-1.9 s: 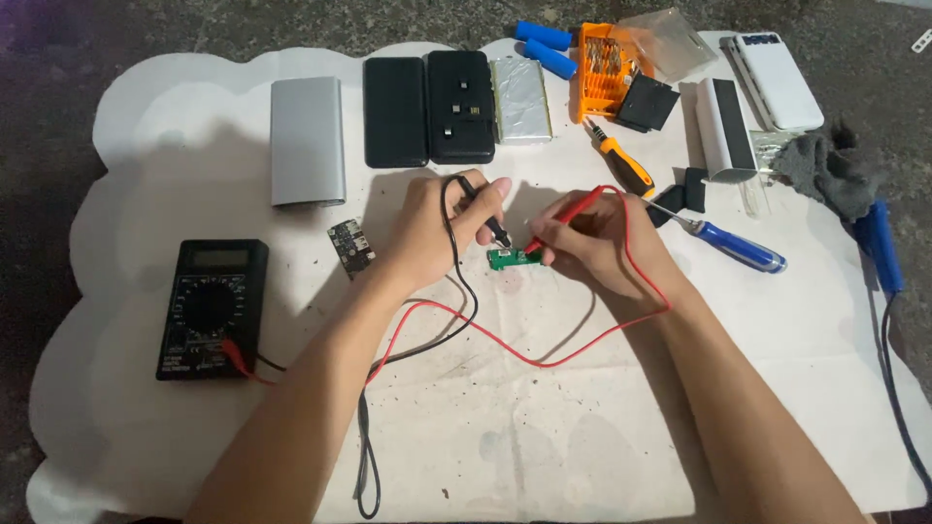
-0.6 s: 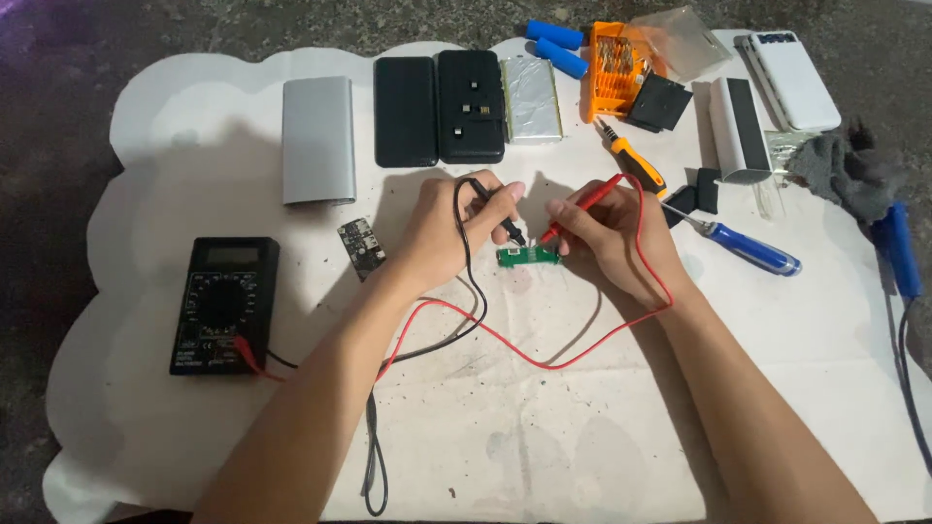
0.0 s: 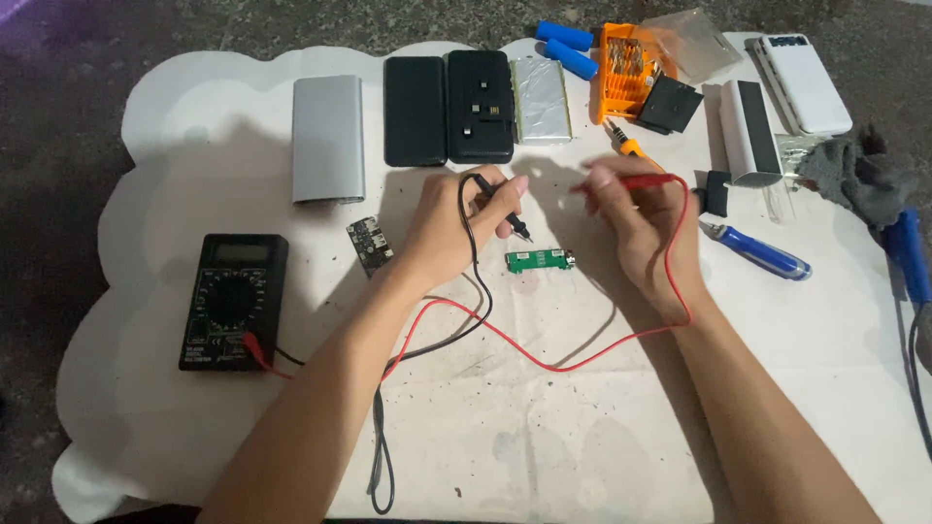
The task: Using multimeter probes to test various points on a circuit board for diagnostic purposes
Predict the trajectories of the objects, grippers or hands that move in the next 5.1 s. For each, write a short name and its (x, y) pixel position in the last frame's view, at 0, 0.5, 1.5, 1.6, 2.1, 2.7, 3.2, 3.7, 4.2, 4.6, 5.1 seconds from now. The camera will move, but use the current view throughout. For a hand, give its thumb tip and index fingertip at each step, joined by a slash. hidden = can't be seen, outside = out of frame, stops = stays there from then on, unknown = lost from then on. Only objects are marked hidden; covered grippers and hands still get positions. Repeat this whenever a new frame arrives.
red multimeter probe: (622, 182) (574, 237) (611, 213) (603, 217) (596, 220) (597, 221) (600, 219) (601, 222) (603, 220) (601, 225) (595, 222)
left hand: (523, 187)/(518, 216) (517, 178)/(511, 208) (523, 183)/(515, 218) (523, 184)/(516, 220) (529, 189)/(522, 223) (527, 187)/(517, 221) (529, 191)/(521, 224) (530, 195)/(522, 226) (531, 195)/(522, 227) (543, 198)/(526, 226) (564, 201)/(527, 228)
right hand: (584, 177)/(578, 183) (541, 285)/(536, 248) (590, 173)/(572, 222) (577, 182)/(563, 227) (561, 193)/(555, 231) (563, 190)/(557, 230) (569, 189)/(560, 231) (572, 186)/(562, 232) (569, 189)/(561, 231) (569, 196)/(566, 238) (567, 197)/(565, 241)

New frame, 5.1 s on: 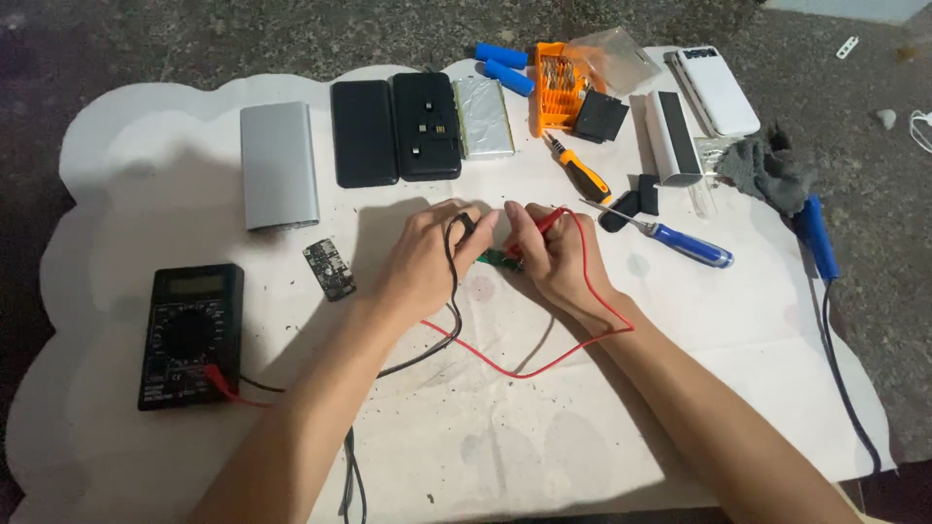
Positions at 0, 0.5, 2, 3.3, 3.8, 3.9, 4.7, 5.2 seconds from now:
green circuit board: (499, 261) (499, 261) (498, 252) (519, 213) (508, 201) (509, 202) (493, 241) (486, 252)
black multimeter probe: (467, 229) (433, 207) (447, 215) (452, 229) (440, 217) (439, 216) stops
red multimeter probe: (539, 230) (557, 226) (563, 226) (592, 210) (593, 200) (589, 203) (570, 226) (546, 233)
left hand: (506, 214)/(476, 241) (443, 179)/(457, 218) (462, 184)/(471, 222) (495, 216)/(498, 207) (481, 201)/(477, 220) (477, 201)/(473, 227) (465, 194)/(463, 186) (464, 195)/(458, 186)
right hand: (511, 209)/(514, 249) (516, 233)/(508, 231) (520, 256)/(517, 231) (534, 227)/(546, 204) (539, 205)/(544, 191) (535, 207)/(542, 193) (516, 246)/(520, 231) (495, 280)/(499, 239)

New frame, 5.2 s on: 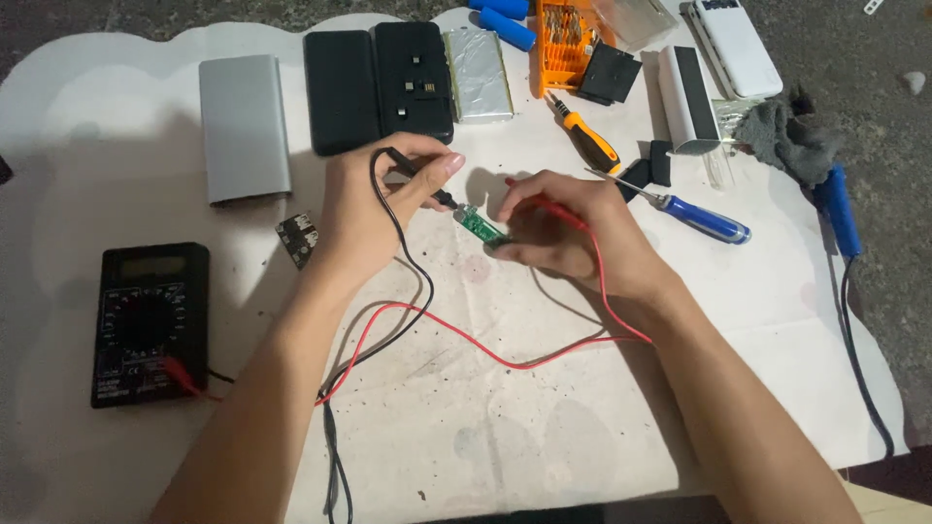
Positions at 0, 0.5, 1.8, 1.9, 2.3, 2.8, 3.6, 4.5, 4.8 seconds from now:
green circuit board: (481, 227) (480, 247) stops
black multimeter probe: (424, 179) (434, 173) (446, 190) (445, 188) (450, 192) (440, 189) stops
red multimeter probe: (549, 205) (571, 183) (543, 216) (542, 214) (535, 226) (536, 217) stops
left hand: (455, 162)/(449, 151) (463, 171)/(455, 154) (458, 186)/(458, 180) (462, 187)/(461, 182) (467, 191)/(464, 187) (456, 187)/(456, 184) stops
right hand: (492, 259)/(496, 213) (556, 169)/(519, 184) (494, 205)/(491, 235) (495, 206)/(493, 237) (494, 209)/(498, 237) (493, 204)/(493, 229) (498, 199)/(499, 226) stops

